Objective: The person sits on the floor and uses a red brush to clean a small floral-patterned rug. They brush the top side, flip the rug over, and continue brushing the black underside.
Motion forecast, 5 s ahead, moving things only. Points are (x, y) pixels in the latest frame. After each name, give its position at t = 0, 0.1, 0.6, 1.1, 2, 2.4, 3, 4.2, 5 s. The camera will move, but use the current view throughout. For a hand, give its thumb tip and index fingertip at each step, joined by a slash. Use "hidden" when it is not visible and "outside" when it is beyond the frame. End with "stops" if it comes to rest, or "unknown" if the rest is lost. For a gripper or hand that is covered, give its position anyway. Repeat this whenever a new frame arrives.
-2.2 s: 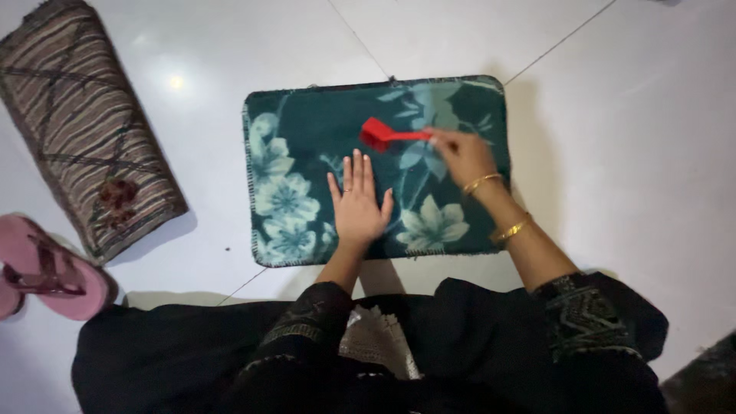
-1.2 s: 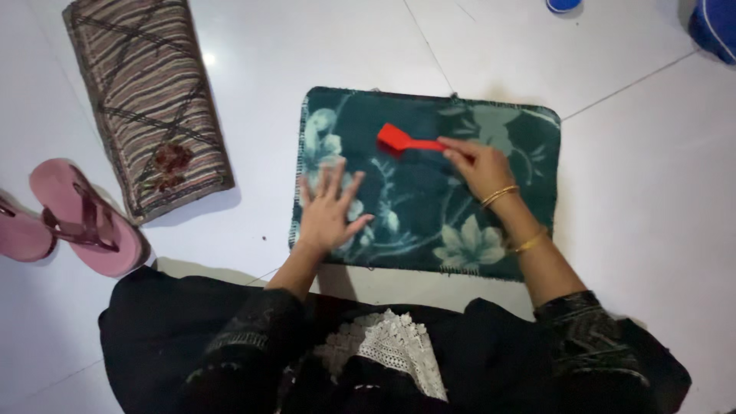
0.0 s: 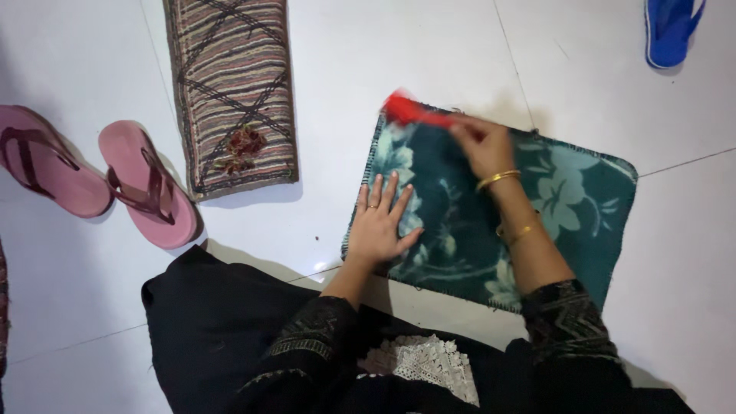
red brush: (425, 117) (397, 149) (448, 100) (402, 157) (479, 130) (475, 132) (420, 163) (454, 151) (462, 107)
left hand: (419, 229)/(410, 185) (421, 228)/(409, 186) (421, 230)/(410, 185) (420, 228)/(408, 185) (417, 232)/(405, 187) (418, 233)/(407, 188) (384, 152)/(380, 139) (383, 186)/(358, 146) (415, 211)/(386, 175)
right hand: (451, 131)/(452, 120) (434, 147)/(431, 137) (458, 117)/(461, 108) (441, 154)/(441, 143) (487, 153)/(492, 147) (492, 148)/(497, 145) (453, 185)/(435, 190) (472, 176)/(474, 173) (481, 121)/(485, 117)

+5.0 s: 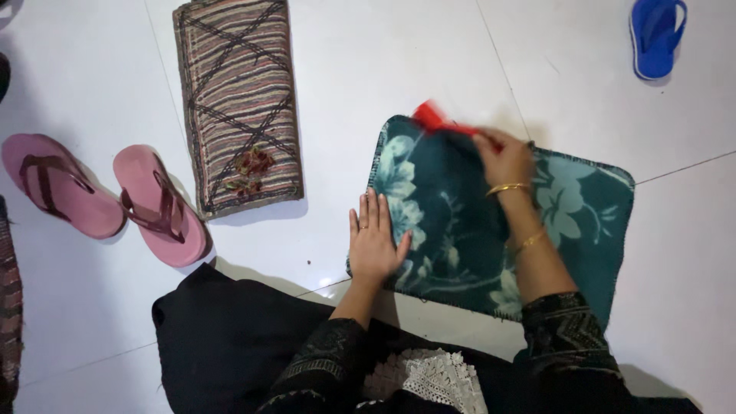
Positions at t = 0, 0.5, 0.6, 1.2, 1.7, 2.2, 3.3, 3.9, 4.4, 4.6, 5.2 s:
red brush: (451, 127) (432, 132) (402, 179) (501, 139) (446, 165) (439, 171) (435, 201) (488, 154) (391, 174) (447, 126) (435, 180)
right hand: (470, 141)/(474, 135) (457, 148)/(460, 139) (441, 173)/(440, 163) (510, 157)/(514, 151) (478, 177)/(478, 169) (468, 183)/(471, 175) (466, 215)/(466, 204) (492, 172)/(498, 165) (416, 179)/(417, 168) (462, 136)/(467, 129) (463, 192)/(462, 183)

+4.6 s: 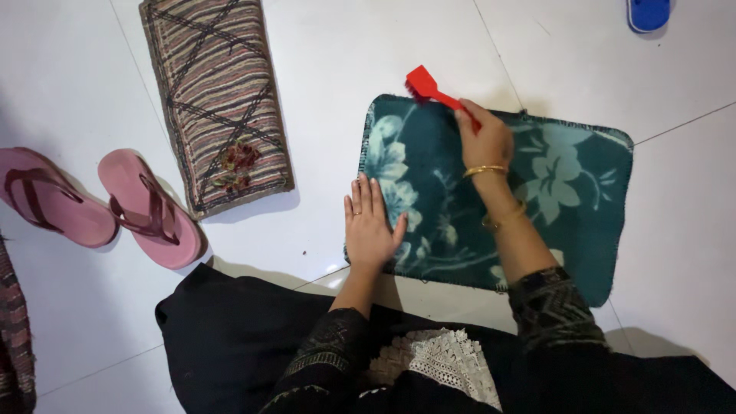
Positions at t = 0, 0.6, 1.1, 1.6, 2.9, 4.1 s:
red brush: (443, 99) (434, 157) (542, 128) (519, 168) (517, 224) (535, 190)
right hand: (458, 107)/(464, 99) (464, 167)/(463, 158) (546, 146)/(548, 138) (544, 189)/(546, 178) (570, 235)/(568, 230) (565, 206)/(577, 206)

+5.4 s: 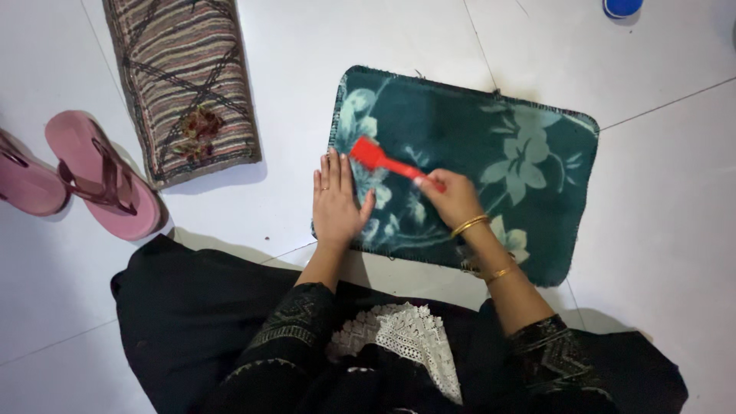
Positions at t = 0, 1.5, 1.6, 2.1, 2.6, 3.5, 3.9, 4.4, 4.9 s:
red brush: (394, 167) (569, 156) (484, 181) (421, 216) (505, 153) (587, 175) (632, 189) (557, 178) (503, 162)
right hand: (428, 176)/(435, 183) (558, 185)/(554, 197) (508, 207)/(505, 211) (450, 232)/(458, 240) (532, 174)/(530, 187) (612, 192)/(604, 203) (647, 212)/(645, 222) (573, 205)/(575, 209) (521, 187)/(519, 187)

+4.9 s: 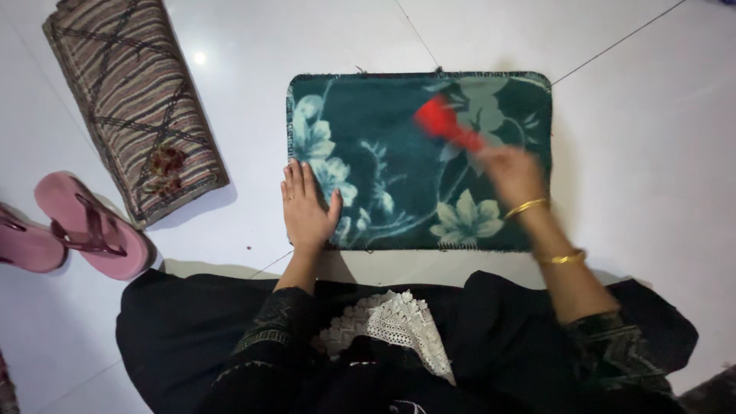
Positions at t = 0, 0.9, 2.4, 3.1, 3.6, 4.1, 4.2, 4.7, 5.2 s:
red brush: (458, 133) (440, 144) (546, 200) (434, 224) (454, 222) (488, 217) (484, 225) (421, 234) (379, 250)
left hand: (335, 190)/(302, 164) (338, 191)/(305, 163) (332, 207)/(316, 183) (346, 222)/(329, 199) (338, 214)/(327, 200) (338, 209)/(326, 198) (338, 209)/(325, 199) (324, 197)/(320, 194) (320, 195)/(316, 194)
right hand: (479, 154)/(480, 156) (470, 164)/(474, 166) (528, 211)/(517, 221) (454, 249)/(450, 262) (459, 254)/(456, 265) (473, 243)/(469, 254) (461, 245)/(457, 255) (416, 259)/(415, 273) (397, 272)/(395, 287)

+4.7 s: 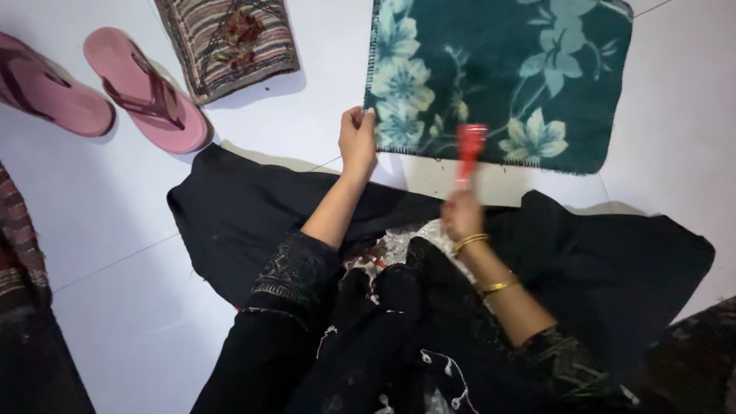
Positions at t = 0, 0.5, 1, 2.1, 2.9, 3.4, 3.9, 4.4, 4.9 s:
red brush: (466, 167) (421, 178) (428, 170) (415, 174) (418, 154) (435, 122) (518, 80) (468, 68) (411, 96)
left hand: (370, 113)/(363, 110) (371, 109)/(361, 108) (368, 109)/(361, 107) (365, 114)/(362, 109) (361, 111)/(363, 110) (363, 109)/(365, 109) (378, 106)/(376, 102) (382, 103)/(380, 101) (383, 99)/(380, 95)
right hand: (456, 192)/(453, 205) (436, 202)/(432, 216) (442, 196)/(434, 212) (427, 203)/(425, 218) (435, 180)/(430, 195) (453, 154)/(443, 169) (486, 110)/(473, 124) (452, 103)/(444, 116) (430, 112)/(429, 142)

